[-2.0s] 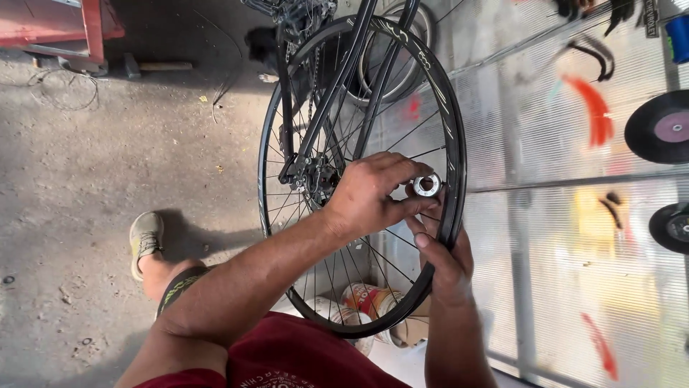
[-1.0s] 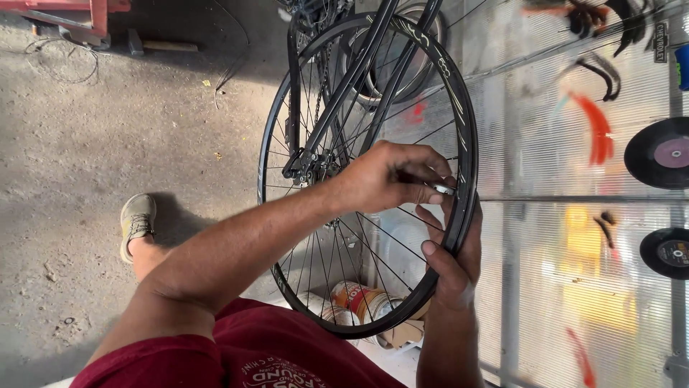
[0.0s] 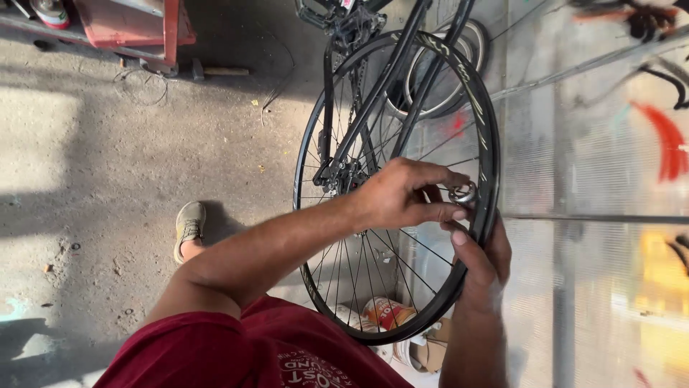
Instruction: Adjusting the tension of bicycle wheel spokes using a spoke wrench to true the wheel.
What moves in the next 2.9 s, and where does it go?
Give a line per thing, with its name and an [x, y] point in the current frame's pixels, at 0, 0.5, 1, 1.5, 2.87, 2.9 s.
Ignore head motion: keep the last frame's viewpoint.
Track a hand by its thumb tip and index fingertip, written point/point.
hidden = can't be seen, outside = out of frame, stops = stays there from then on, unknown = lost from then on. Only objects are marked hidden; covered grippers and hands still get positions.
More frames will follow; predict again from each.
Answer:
round silver spoke wrench: [463, 193] [468, 190] [463, 197] [454, 190] [448, 196] [448, 195]
black tireless bicycle wheel: [396, 188] [401, 185] [405, 183] [422, 191] [423, 200] [425, 200]
left hand: [464, 216]/[467, 187] [460, 192]/[462, 176] [463, 205]/[472, 182] [461, 179]/[453, 181] [454, 187]/[455, 188] [453, 189]/[455, 189]
right hand: [455, 233]/[468, 194] [451, 236]/[483, 191] [451, 230]/[479, 182] [452, 234]/[455, 219] [462, 206]/[468, 186] [460, 207]/[463, 186]

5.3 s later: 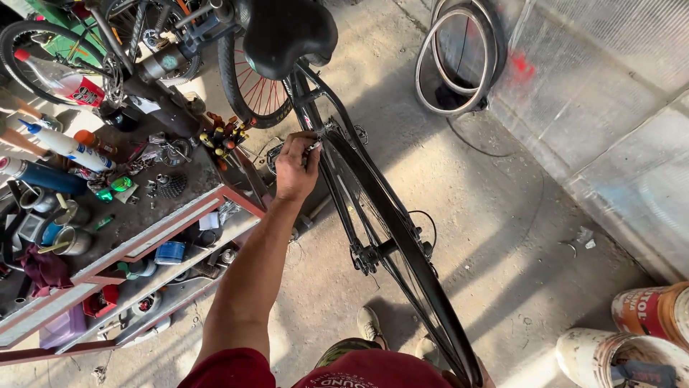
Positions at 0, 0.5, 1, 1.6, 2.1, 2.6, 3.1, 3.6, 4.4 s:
round silver spoke wrench: [313, 147] [314, 145] [316, 145] [317, 144] [317, 144] [355, 215] [375, 238] [360, 255] [393, 251]
black tireless bicycle wheel: hidden hidden [399, 256] [403, 247] [395, 254] [404, 245] [381, 258] [372, 256] [372, 254]
left hand: [317, 142]/[314, 144] [317, 143]/[315, 144] [319, 145]/[317, 143] [321, 144]/[319, 144] [320, 145]/[319, 142] [370, 216]/[370, 209] [393, 238]/[374, 246] [363, 259]/[357, 240] [406, 258]/[388, 238]

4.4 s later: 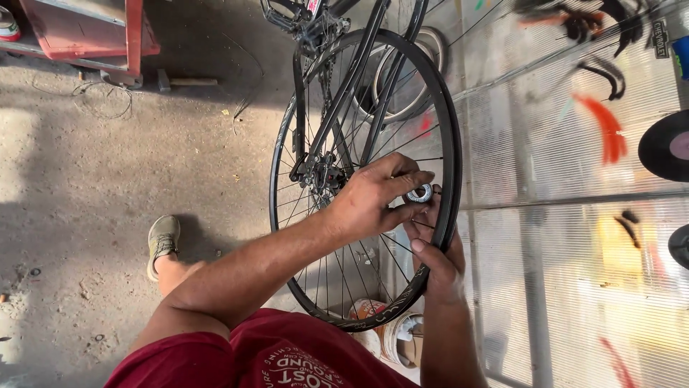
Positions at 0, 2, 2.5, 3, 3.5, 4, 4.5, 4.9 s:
round silver spoke wrench: [420, 192] hidden hidden hidden [421, 207] [417, 204] [410, 210] [417, 154]
black tireless bicycle wheel: [365, 180] hidden hidden hidden [384, 188] [372, 192] [372, 194] [372, 187]
left hand: [426, 206]/[429, 179] [415, 171]/[418, 164] [414, 191]/[422, 164] [430, 197]/[434, 164] [419, 224]/[415, 217] [421, 215]/[412, 201] [415, 218]/[410, 207] [414, 154]/[426, 147]

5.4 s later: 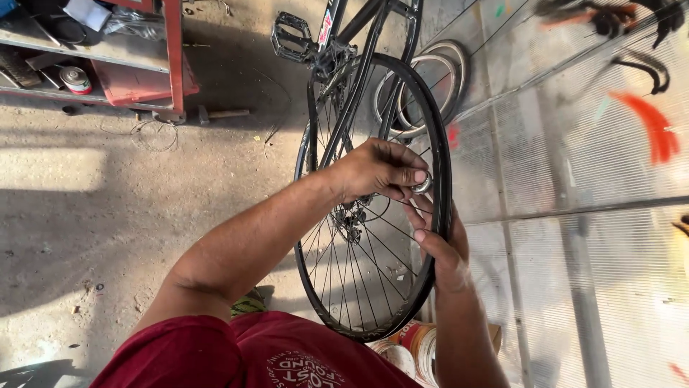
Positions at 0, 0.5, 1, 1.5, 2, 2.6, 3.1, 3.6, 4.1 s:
round silver spoke wrench: [421, 182] [422, 193] [417, 198] [417, 202] [420, 192] [418, 203] [418, 199] [422, 207] [417, 200]
black tireless bicycle wheel: [372, 197] [375, 202] [371, 204] [373, 205] [380, 211] [375, 201] stops
left hand: [425, 180]/[424, 171] [429, 205]/[426, 185] [420, 203]/[416, 192] [416, 204]/[413, 196] [426, 208]/[424, 180] [421, 217]/[418, 208] [428, 218]/[416, 193] [422, 215]/[419, 210] [420, 218]/[423, 172]
right hand: [417, 235]/[429, 184] [410, 234]/[437, 182] [418, 239]/[454, 207] [414, 239]/[451, 202] [416, 246]/[432, 193] [409, 250]/[452, 204] [412, 249]/[441, 187] [411, 251]/[448, 200] [409, 256]/[448, 207]

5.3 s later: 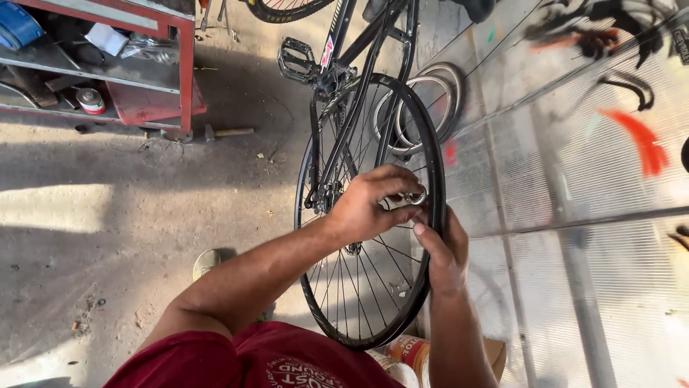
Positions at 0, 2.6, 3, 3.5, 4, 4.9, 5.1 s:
round silver spoke wrench: [415, 196] [405, 175] hidden hidden hidden [415, 204] [411, 243]
black tireless bicycle wheel: [369, 211] hidden hidden hidden [358, 204] [379, 223] [377, 226]
left hand: [420, 210]/[421, 193] [416, 187]/[402, 170] unknown

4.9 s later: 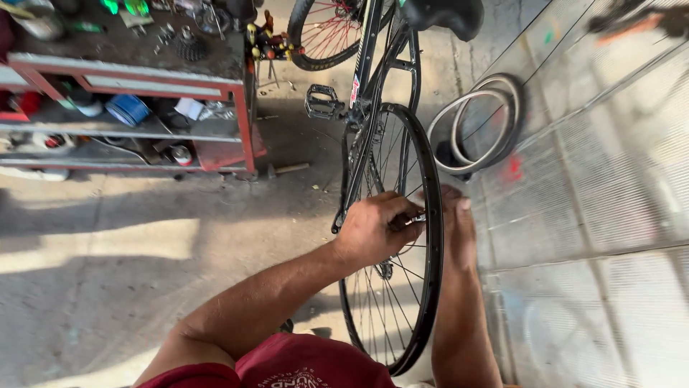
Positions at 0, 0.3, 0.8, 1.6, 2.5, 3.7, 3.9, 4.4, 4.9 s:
round silver spoke wrench: [416, 219] [416, 258] [408, 227] [413, 218] hidden [408, 239] [412, 235] [416, 221] [413, 232]
black tireless bicycle wheel: [390, 240] [377, 242] [376, 239] [363, 247] [371, 238] [376, 242] [370, 253] [376, 246] [377, 248]
left hand: [425, 226]/[415, 215] [424, 266]/[410, 262] [408, 224]/[413, 215] [411, 234]/[420, 212] [412, 228]/[420, 213] [405, 250]/[413, 228] [405, 242]/[410, 238] [419, 231]/[412, 226] [418, 245]/[414, 244]
right hand: [467, 199]/[436, 183] [413, 235]/[421, 187] [418, 253]/[426, 220] [420, 257]/[422, 230] [423, 242]/[443, 200] [417, 261]/[438, 216] [413, 271]/[426, 216] [420, 253]/[444, 217] [419, 264]/[445, 217]

